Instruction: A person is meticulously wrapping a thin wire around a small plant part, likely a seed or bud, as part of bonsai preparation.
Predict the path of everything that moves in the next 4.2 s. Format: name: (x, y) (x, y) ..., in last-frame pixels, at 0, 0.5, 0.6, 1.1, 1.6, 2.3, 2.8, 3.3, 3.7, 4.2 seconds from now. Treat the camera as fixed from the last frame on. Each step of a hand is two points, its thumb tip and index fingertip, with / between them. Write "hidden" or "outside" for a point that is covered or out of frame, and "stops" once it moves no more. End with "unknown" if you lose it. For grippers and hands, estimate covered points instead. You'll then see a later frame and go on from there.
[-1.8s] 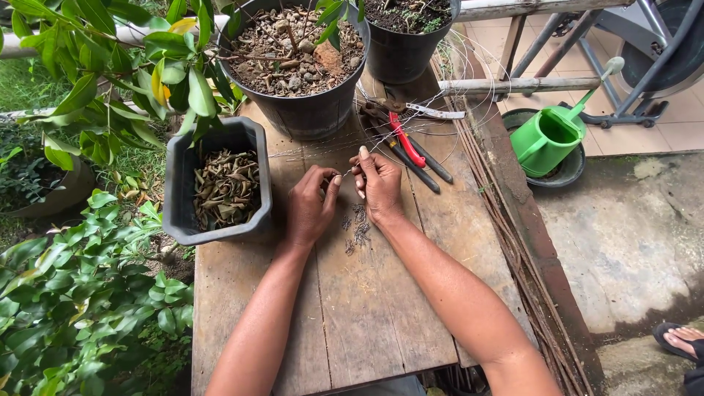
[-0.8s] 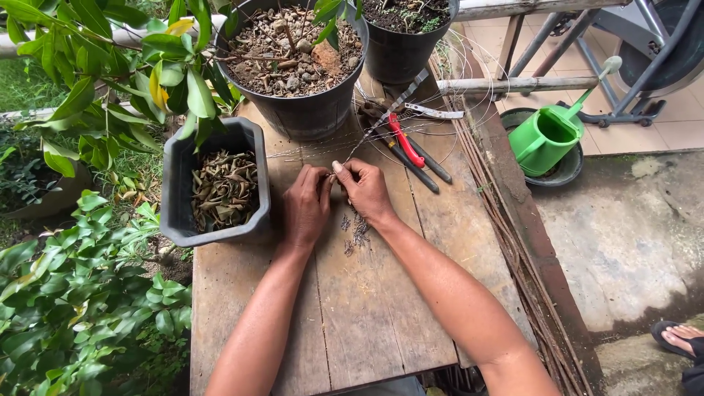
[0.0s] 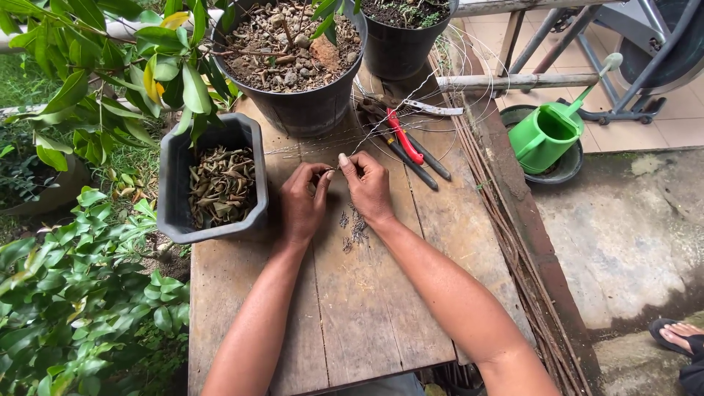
thin crinkled silver wire: (380, 124) (384, 129) (384, 127) (373, 113) (364, 112) (357, 120) (340, 124) (350, 126) (338, 128) (326, 130)

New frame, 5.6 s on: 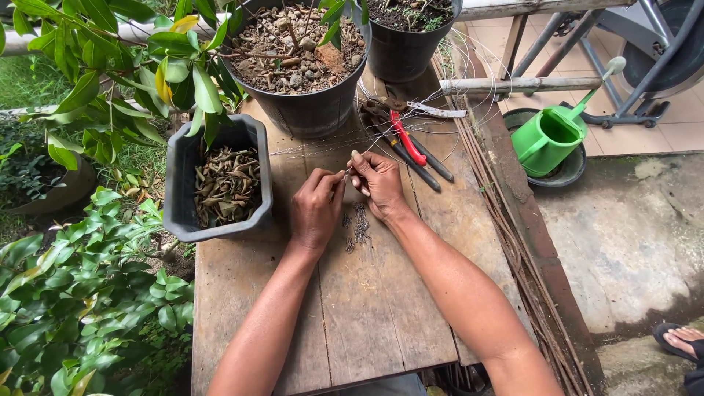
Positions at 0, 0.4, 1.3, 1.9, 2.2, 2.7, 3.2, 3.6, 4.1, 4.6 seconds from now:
left hand: (343, 178)/(344, 178) (338, 178)/(337, 178) (336, 173)/(332, 180) (333, 171)/(332, 179) (334, 173)/(333, 181) (322, 170)/(325, 180) stops
right hand: (354, 152)/(348, 165) (350, 152)/(346, 165) (352, 151)/(348, 163) (360, 148)/(350, 161) (362, 146)/(356, 161) (349, 158)/(349, 158) (353, 150)/(352, 148) (359, 147)/(355, 156) (356, 150)/(354, 159) (351, 156)/(351, 160)

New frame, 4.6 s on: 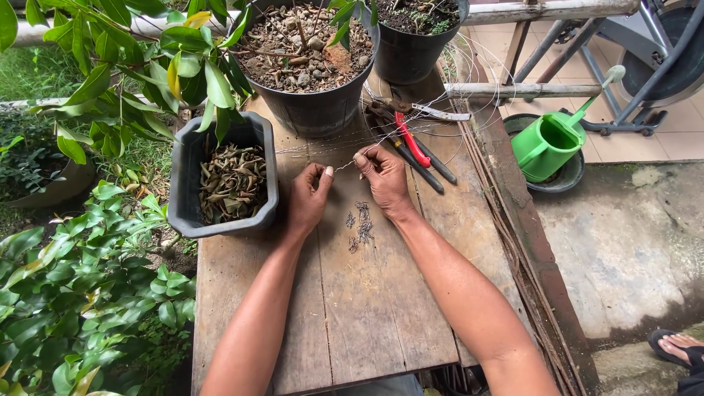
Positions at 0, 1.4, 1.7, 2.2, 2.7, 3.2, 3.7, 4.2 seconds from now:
thin crinkled silver wire: (394, 132) (395, 141) (389, 129) (385, 112) (388, 104) (398, 112) (401, 109) (411, 130)
left hand: (331, 168)/(332, 179) (332, 168)/(335, 169) (332, 169)/(336, 169) (338, 171)/(342, 176) (345, 174)/(344, 180) (351, 178)/(349, 187) (352, 181)/(348, 191) (341, 171)/(343, 174)
right hand: (356, 155)/(356, 159) (339, 166)/(340, 170) (343, 165)/(342, 171) (342, 166)/(344, 171) (345, 162)/(346, 166) (353, 158)/(353, 160) (355, 157)/(354, 161) (356, 152)/(349, 156)

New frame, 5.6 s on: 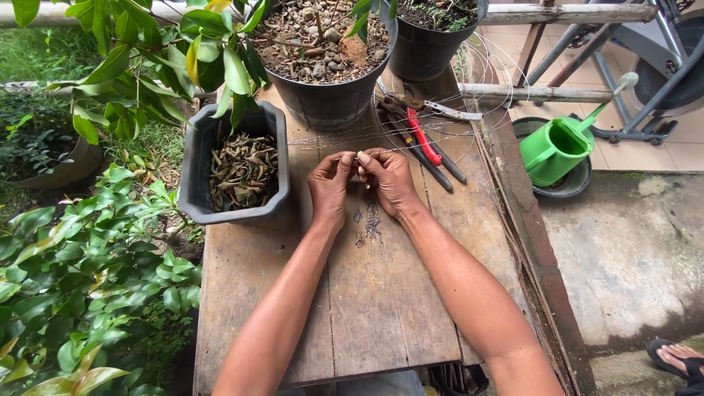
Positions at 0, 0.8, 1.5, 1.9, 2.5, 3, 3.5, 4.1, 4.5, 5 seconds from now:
thin crinkled silver wire: (429, 141) (429, 149) (429, 152) (434, 158) (432, 157) (431, 151) (427, 156) (425, 149) (424, 157) (421, 151)

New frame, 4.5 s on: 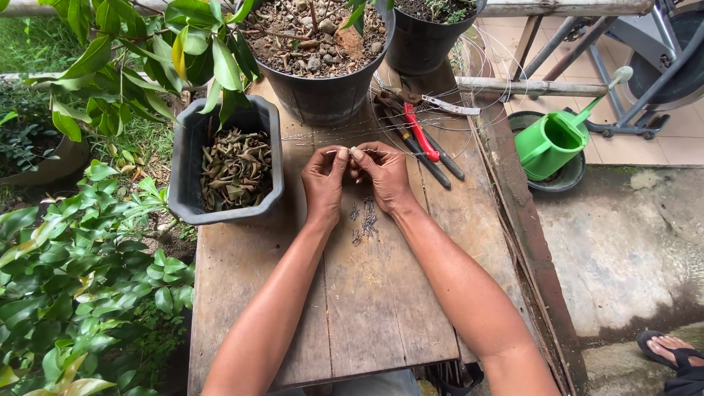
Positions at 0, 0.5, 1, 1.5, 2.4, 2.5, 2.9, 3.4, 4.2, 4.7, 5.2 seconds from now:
thin crinkled silver wire: (422, 154) (419, 148) (416, 152) (414, 149) (410, 146) (408, 135) (406, 141) (412, 153) (404, 146) stops
left hand: (342, 149)/(341, 146) (337, 148)/(337, 147) (336, 149)/(338, 150) (334, 149)/(336, 151) (331, 145)/(332, 142) (335, 145)/(336, 142) (331, 147)/(335, 148) (326, 148)/(331, 147) (340, 146)/(341, 147) stops
right hand: (352, 148)/(355, 151) (358, 144)/(358, 147) (354, 149)/(357, 152) (354, 148)/(356, 152) (361, 142)/(358, 146) (364, 140)/(358, 146) (356, 144)/(354, 148) stops

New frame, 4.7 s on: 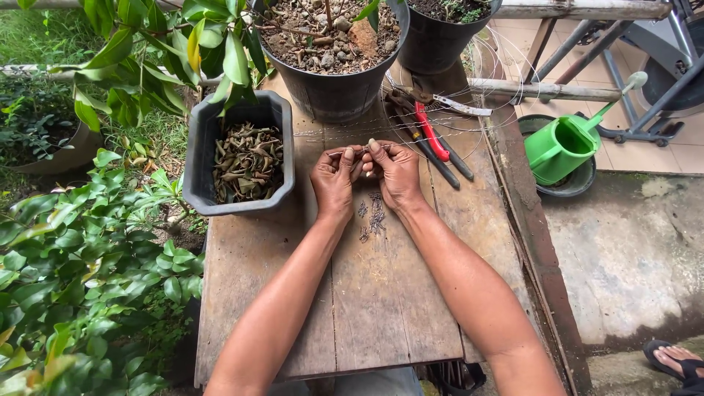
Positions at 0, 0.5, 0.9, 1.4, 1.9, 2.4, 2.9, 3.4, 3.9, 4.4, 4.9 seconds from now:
thin crinkled silver wire: (416, 142) (415, 142) (414, 141) (416, 148) (416, 147) (413, 150) (410, 147) (410, 145) (402, 142) stops
left hand: (350, 148)/(351, 148) (347, 146)/(347, 147) (350, 143)/(349, 144) (347, 144)/(348, 146) (342, 144)/(344, 145) (351, 144)/(353, 143) (347, 144)/(350, 143) (345, 143)/(348, 141) (335, 141)/(345, 141) (349, 144)/(355, 142) (356, 148)/(356, 148)

